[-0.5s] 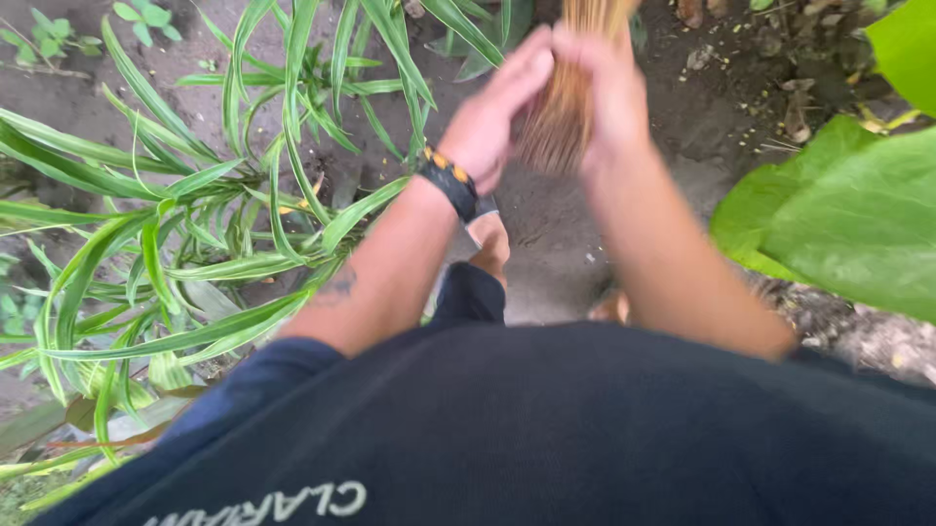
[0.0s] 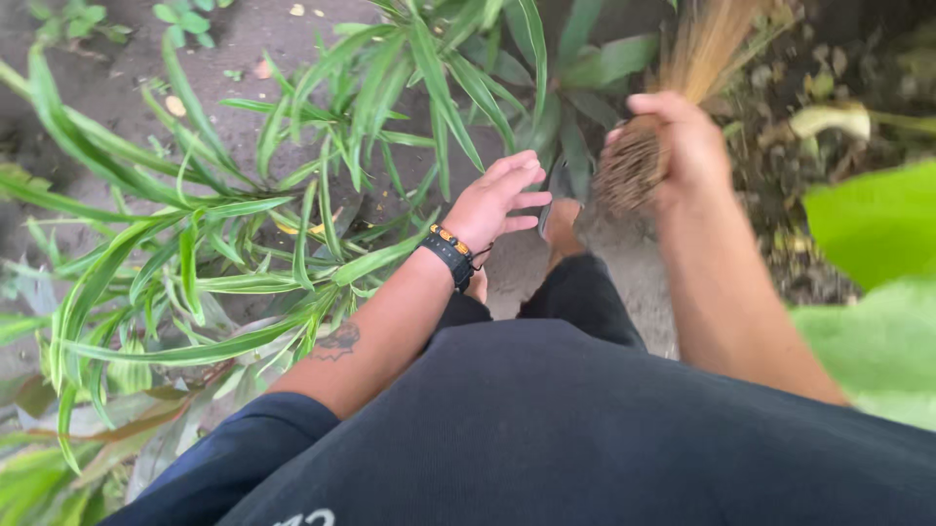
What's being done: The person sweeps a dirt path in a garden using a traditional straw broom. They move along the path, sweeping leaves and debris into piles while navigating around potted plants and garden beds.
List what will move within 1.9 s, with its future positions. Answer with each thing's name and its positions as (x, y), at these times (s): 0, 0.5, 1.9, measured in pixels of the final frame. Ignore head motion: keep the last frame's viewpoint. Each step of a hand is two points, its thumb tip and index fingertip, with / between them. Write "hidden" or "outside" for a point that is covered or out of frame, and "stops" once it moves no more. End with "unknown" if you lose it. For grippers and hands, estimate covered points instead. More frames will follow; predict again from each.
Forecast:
straw broom: (670, 105) outside outside
left hand: (527, 163)/(535, 155) (624, 44)/(614, 46) (325, 20)/(350, 2)
right hand: (645, 103)/(650, 106) outside outside

